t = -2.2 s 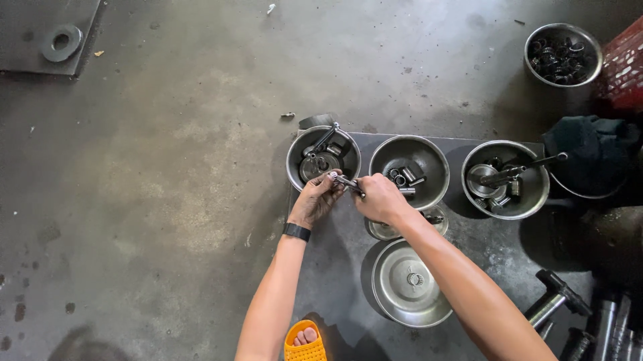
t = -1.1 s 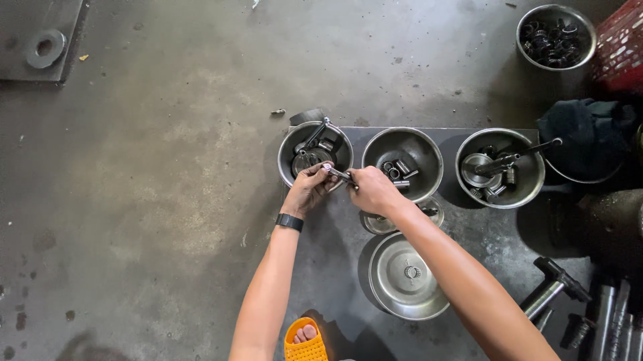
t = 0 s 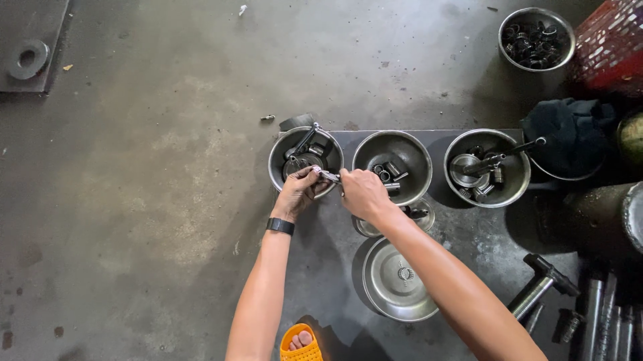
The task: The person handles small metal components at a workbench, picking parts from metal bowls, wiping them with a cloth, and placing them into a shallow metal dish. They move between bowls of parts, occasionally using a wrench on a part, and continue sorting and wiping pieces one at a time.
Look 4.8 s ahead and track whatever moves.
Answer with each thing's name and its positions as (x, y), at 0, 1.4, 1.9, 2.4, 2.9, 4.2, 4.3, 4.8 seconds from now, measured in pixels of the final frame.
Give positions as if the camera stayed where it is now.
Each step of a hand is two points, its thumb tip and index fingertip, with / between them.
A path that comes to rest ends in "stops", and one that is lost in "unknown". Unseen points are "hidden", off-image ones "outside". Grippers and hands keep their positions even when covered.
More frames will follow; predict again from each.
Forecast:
right hand: (347, 191)/(348, 183) (340, 193)/(340, 188) stops

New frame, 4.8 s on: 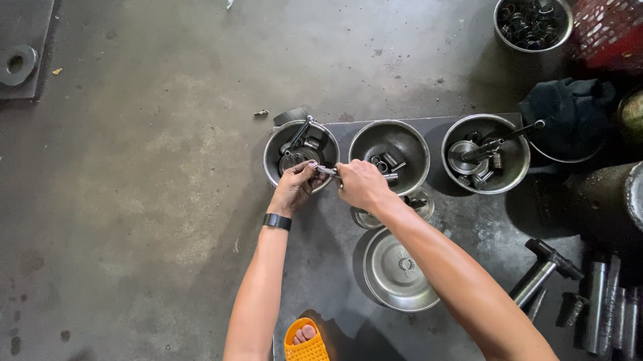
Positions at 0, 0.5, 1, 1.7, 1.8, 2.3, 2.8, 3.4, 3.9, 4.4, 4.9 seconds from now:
metal pliers: (336, 173) (336, 174) (338, 174) (352, 176) (350, 175) (470, 245) (519, 289) outside outside stops
small needle roller bearing cage: (313, 164) (313, 164) (313, 162) hidden hidden hidden hidden hidden hidden outside outside
left hand: (309, 165)/(316, 163) (310, 163)/(316, 161) (311, 164)/(318, 160) (303, 178)/(302, 177) (303, 183)/(302, 184) (362, 224)/(365, 219) (474, 246)/(483, 247) (570, 175)/(580, 171) outside outside outside
right hand: (341, 185)/(340, 178) (341, 183)/(341, 177) (341, 184)/(339, 177) (357, 184)/(356, 175) (354, 183)/(355, 175) (464, 261)/(470, 251) (583, 354)/(580, 344) unknown

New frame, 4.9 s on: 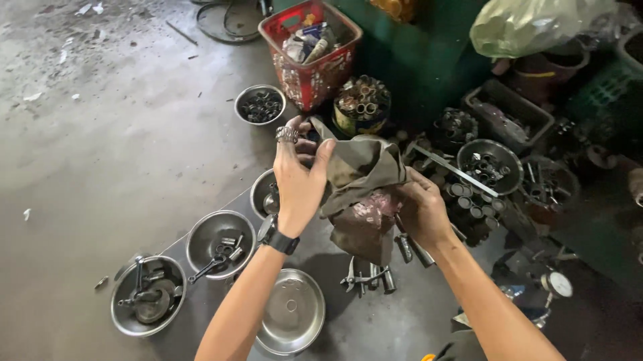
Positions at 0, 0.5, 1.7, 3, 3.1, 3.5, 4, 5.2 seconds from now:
small needle roller bearing cage: (286, 134) (342, 155) (348, 157) (347, 156) (342, 156) (341, 159) hidden (326, 146)
olive-brown cloth rag: (362, 191) (369, 201) (379, 237) (353, 216) (356, 211) (387, 189) (383, 223) (373, 239)
left hand: (329, 139)/(312, 129) (364, 163)/(365, 154) (375, 154)/(373, 145) (365, 164)/(373, 168) (362, 164)/(369, 167) (364, 171)/(366, 172) (375, 171)/(379, 171) (347, 157)/(347, 160)
right hand: (401, 185)/(389, 168) (391, 191)/(383, 174) (411, 170)/(399, 179) (382, 189)/(385, 173) (400, 173)/(391, 167) (421, 161)/(416, 162) (384, 188)/(407, 154) (380, 200)/(369, 195)

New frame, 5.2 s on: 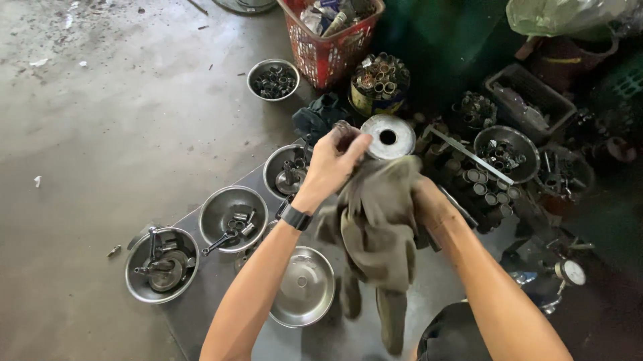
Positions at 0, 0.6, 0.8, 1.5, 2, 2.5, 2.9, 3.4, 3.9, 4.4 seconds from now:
small needle roller bearing cage: (342, 127) (387, 146) (387, 148) (387, 153) hidden hidden hidden hidden (438, 148) (436, 146)
olive-brown cloth rag: (380, 226) (383, 192) (374, 217) (375, 203) (456, 183) (406, 217) (425, 203) (417, 222) (416, 222) (420, 212)
left hand: (362, 140)/(362, 143) (377, 157)/(380, 152) (386, 169)/(390, 166) (377, 166)/(378, 159) (426, 203)/(432, 174) (420, 168)/(428, 155) (430, 175)/(430, 163) (426, 164)/(431, 155) (423, 159)/(425, 153) (423, 158)/(428, 153)
right hand: (391, 186)/(380, 181) (404, 159)/(392, 156) (393, 161)/(387, 156) (379, 167)/(378, 157) (512, 133)/(491, 125) (438, 176)/(432, 184) (460, 149)/(437, 159) (439, 162)/(439, 153) (439, 168)/(438, 159) (442, 161)/(435, 154)

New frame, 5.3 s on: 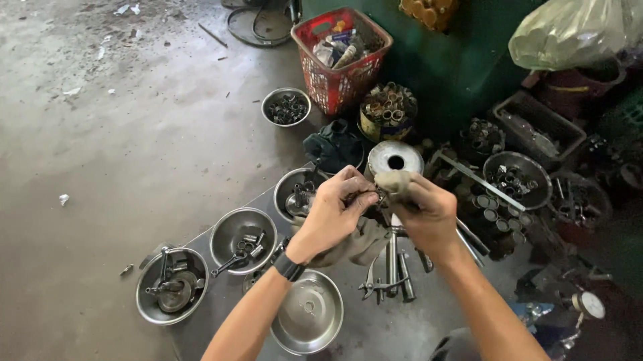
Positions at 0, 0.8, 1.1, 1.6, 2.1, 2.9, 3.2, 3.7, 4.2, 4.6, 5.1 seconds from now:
small needle roller bearing cage: (381, 196) (377, 190) (375, 189) (374, 192) (369, 193) (372, 189) (372, 190) (381, 190) (386, 185) stops
olive-brown cloth rag: (367, 226) (359, 238) (358, 240) (360, 237) (355, 238) (354, 238) (349, 239) (360, 238) (368, 233) (368, 234) (383, 214)
left hand: (374, 197)/(373, 191) (372, 201)/(373, 194) (368, 199)/(367, 193) (366, 202)/(366, 193) (364, 202)/(364, 194) (365, 202)/(363, 194) (365, 199)/(364, 194) (375, 199)/(374, 192) (378, 197)/(378, 189) (377, 188)/(378, 182) (363, 170)/(367, 166)
right hand: (389, 199)/(388, 183) (380, 192)/(383, 182) (376, 194)/(373, 186) (377, 193)/(373, 183) (375, 193)/(376, 182) (373, 193)/(368, 185) (378, 194)/(376, 178) (387, 192)/(380, 182) (391, 188)/(383, 179) (402, 179)/(387, 181) (412, 176)/(422, 168)

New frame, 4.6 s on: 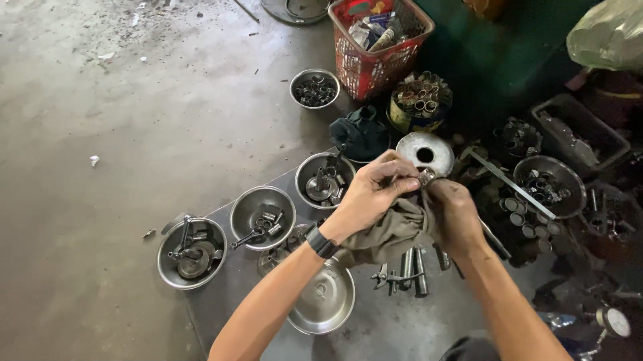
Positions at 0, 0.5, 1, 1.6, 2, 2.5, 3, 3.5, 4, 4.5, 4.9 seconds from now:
small needle roller bearing cage: (426, 176) (425, 178) (423, 180) (412, 181) (408, 177) (409, 174) (402, 177) (330, 140) (333, 164) hidden hidden
olive-brown cloth rag: (394, 229) (414, 210) (413, 215) (399, 219) (390, 228) (402, 214) (393, 217) (365, 206) (454, 145) (380, 180) (375, 188)
left hand: (414, 183)/(416, 177) (402, 163)/(405, 160) (423, 192)/(423, 167) (408, 189)/(410, 171) (401, 181)/(402, 172) (402, 186)/(404, 160) (391, 187)/(401, 164) (320, 135)/(334, 139) (324, 162)/(330, 156) (348, 183)/(357, 181) (343, 187)/(342, 181)
right hand: (438, 178)/(421, 179) (450, 176)/(462, 170) (440, 183)/(443, 157) (422, 183)/(422, 162) (421, 191)/(431, 159) (416, 183)/(429, 157) (421, 180)/(414, 167) (395, 197)/(387, 192) (433, 157)/(469, 143) (354, 205)/(364, 177) (392, 220)/(397, 199)

